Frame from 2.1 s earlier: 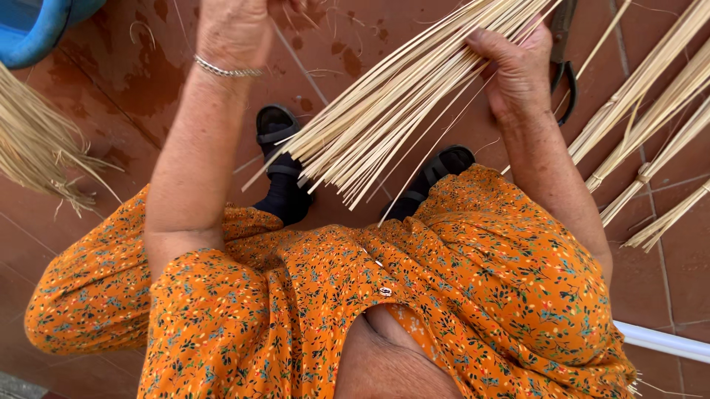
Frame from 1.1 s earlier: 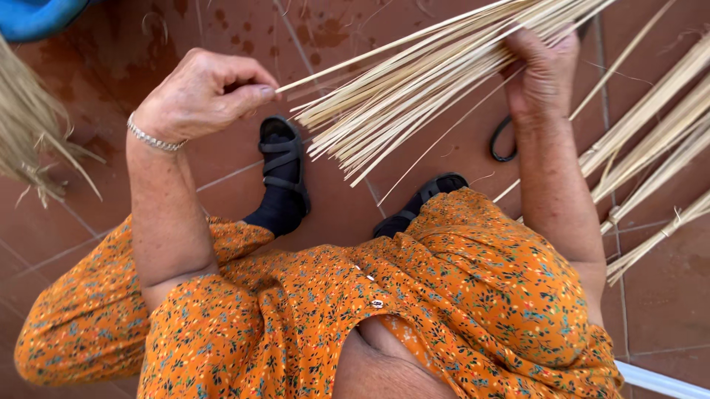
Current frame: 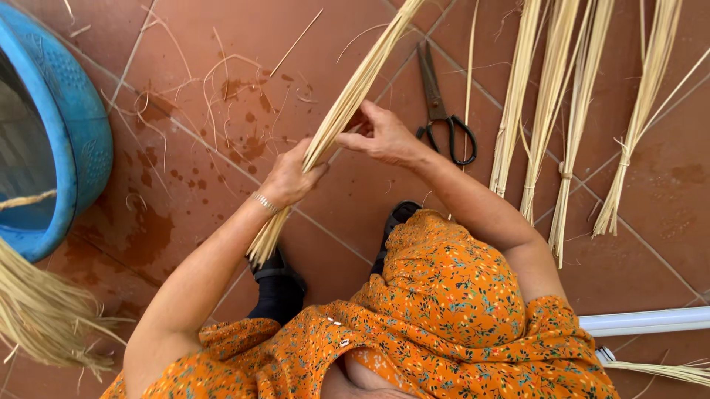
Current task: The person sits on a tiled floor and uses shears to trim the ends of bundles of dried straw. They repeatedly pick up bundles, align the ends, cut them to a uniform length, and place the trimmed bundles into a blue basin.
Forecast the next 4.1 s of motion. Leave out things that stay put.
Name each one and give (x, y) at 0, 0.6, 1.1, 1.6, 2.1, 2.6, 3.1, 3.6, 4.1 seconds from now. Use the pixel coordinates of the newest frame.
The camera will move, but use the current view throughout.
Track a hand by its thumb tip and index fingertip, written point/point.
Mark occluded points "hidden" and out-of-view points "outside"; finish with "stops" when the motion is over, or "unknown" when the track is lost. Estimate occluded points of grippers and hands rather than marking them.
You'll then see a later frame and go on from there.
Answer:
long bundle of dried straw: (357, 89) (394, 80) (384, 104) (340, 102) (321, 101) (284, 95) (277, 102) stops
left hand: (327, 166)/(322, 142) (250, 257)/(240, 231) (348, 147)/(345, 137) (299, 157)/(307, 170) (301, 168)/(301, 167) (274, 165)/(276, 168) (271, 173)/(270, 172) (270, 173)/(268, 176) (265, 168)/(266, 172)
right hand: (339, 135)/(339, 102) (405, 55)/(409, 57) (347, 135)/(346, 140) (407, 86)/(411, 82) (399, 97)/(400, 92) (390, 109)/(390, 96) (388, 125)/(383, 116) (388, 121)/(380, 121) (390, 117)/(378, 120)

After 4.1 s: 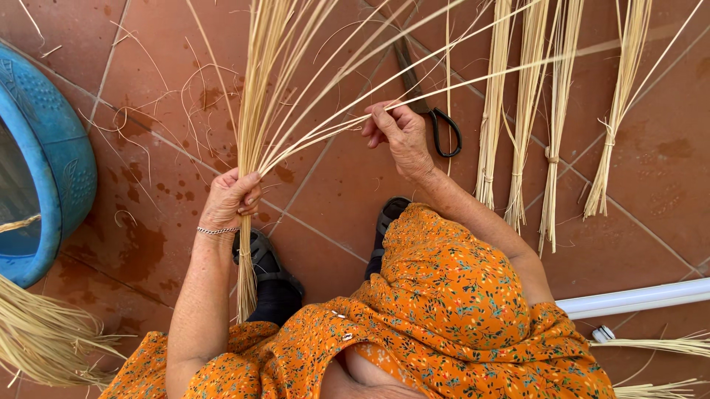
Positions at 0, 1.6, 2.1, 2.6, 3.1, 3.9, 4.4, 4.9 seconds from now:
long bundle of dried straw: (261, 102) (218, 107) (213, 95) (77, 113) (110, 126) (156, 124) (175, 120) (170, 119)
left hand: (255, 173)/(256, 178) (230, 179)/(230, 180) (225, 180)/(224, 179) (105, 214)/(111, 215) (144, 230)/(141, 225) (149, 208)/(169, 213) (167, 206)/(177, 205) (162, 207)/(179, 214)
right hand: (377, 110)/(366, 114) (527, 29)/(510, 45) (392, 36)/(414, 29) unknown

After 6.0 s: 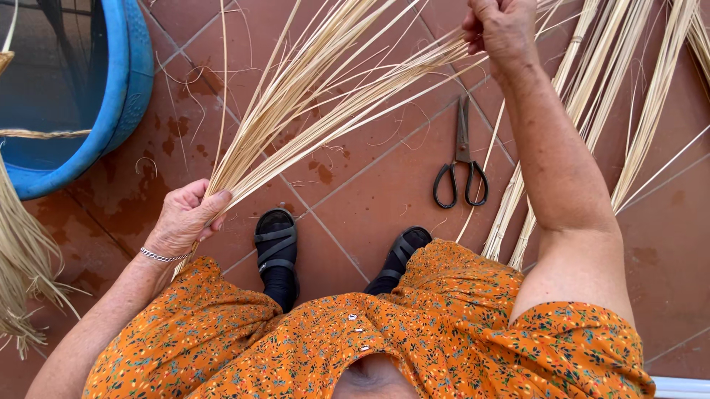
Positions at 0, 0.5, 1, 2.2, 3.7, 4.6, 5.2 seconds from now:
long bundle of dried straw: (283, 111) (279, 108) (259, 111) (243, 109) (185, 68) (185, 45) (181, 65)
black-handled metal shears: (461, 155) (461, 155) (461, 155) (461, 155) (465, 145) (467, 146) (432, 110)
left hand: (224, 194)/(223, 203) (223, 194)/(225, 201) (221, 185)/(223, 194) (227, 176)/(228, 179) (199, 121)/(198, 120) (199, 113)/(199, 116) (197, 98)/(198, 105)
right hand: outside/(463, 3) (437, 4)/(446, 12) (494, 8)/(496, 14) (403, 104)/(417, 114) (474, 153)/(472, 134) (466, 174)/(477, 140) (458, 119)/(418, 122)

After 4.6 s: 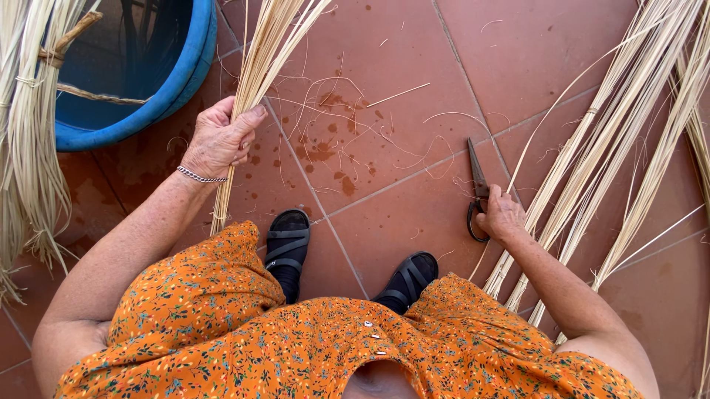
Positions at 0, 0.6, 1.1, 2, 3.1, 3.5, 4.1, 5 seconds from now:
long bundle of dried straw: (266, 50) (256, 66) (274, 69) (262, 70) (269, 70) (279, 72) (289, 74) (267, 69)
black-handled metal shears: (481, 191) (463, 150) (342, 159) (398, 179) (338, 173) (335, 161) (327, 152) (386, 159)
left hand: (261, 111)/(258, 114) (262, 97)/(259, 104) (280, 104)/(279, 106) (268, 104)/(268, 100) (276, 108)/(273, 102) (283, 114)/(280, 107) (288, 120)/(285, 111) (266, 102)/(270, 103)
right hand: (478, 216)/(492, 187) (492, 160)/(450, 158) (372, 152)/(330, 169) (422, 167)/(382, 190) (367, 162)/(327, 187) (362, 149)/(325, 180) (357, 137)/(317, 170) (401, 150)/(377, 167)

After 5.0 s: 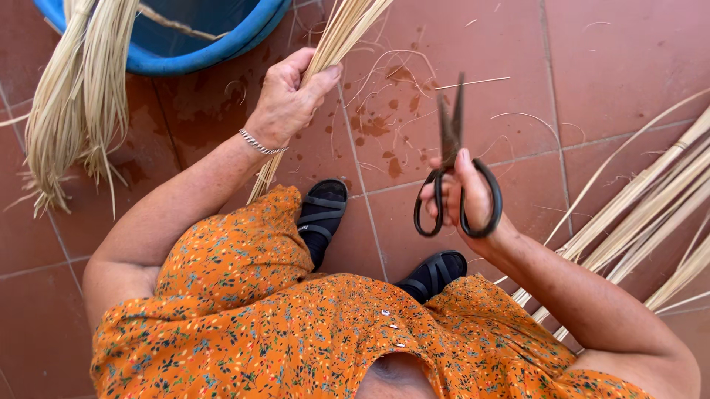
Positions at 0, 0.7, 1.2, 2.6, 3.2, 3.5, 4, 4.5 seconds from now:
long bundle of dried straw: (344, 31) (417, 97) (409, 54) (380, 38) (390, 40) (396, 37) (394, 35) (402, 37)
black-handled metal shears: (451, 157) (489, 35) (414, 85) (469, 70) (552, 55) (509, 66) (501, 62) (504, 55)
left hand: (335, 70)/(338, 71) (293, 184)/(290, 192) (368, 125)/(365, 104) (344, 97)/(338, 91) (346, 110)/(338, 103) stops
right hand: (469, 150)/(434, 162) (474, 36)/(462, 18) (385, 75)/(395, 70) (447, 118)/(493, 53) (503, 77)/(547, 39) (476, 120)/(536, 58) (470, 119)/(525, 54) (475, 113)/(531, 45)

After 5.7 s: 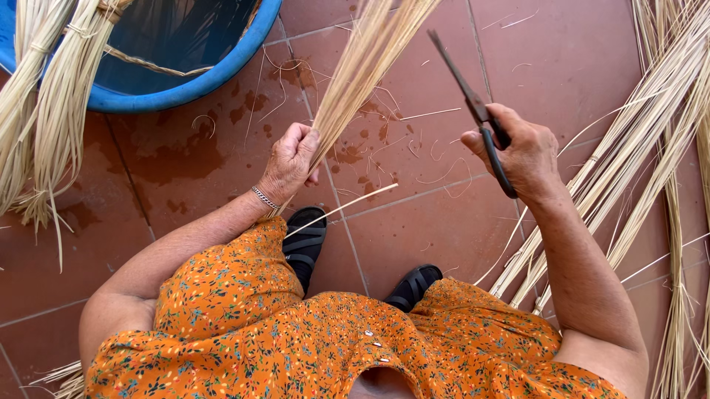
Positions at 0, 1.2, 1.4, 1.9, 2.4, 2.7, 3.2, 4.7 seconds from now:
long bundle of dried straw: (355, 72) (340, 29) (354, 30) (342, 58) (350, 60) (357, 64) (342, 75) (337, 28)
black-handled metal shears: (479, 113) (457, 97) (463, 107) (445, 118) (469, 106) (466, 94) (443, 140) (391, 135)
left hand: (317, 135)/(317, 143) (311, 96)/(308, 103) (320, 96)/(306, 94) (312, 126)/(309, 114) (314, 135)/(310, 130) (317, 140)/(314, 136) (316, 133)/(312, 129) (312, 93)/(319, 103)
right hand: (463, 138)/(485, 111) (450, 132)/(468, 101) (454, 139)/(472, 108) (433, 152)/(453, 112) (513, 104)/(440, 109) (506, 86)/(440, 104) (486, 148)/(416, 144) (408, 123)/(378, 147)

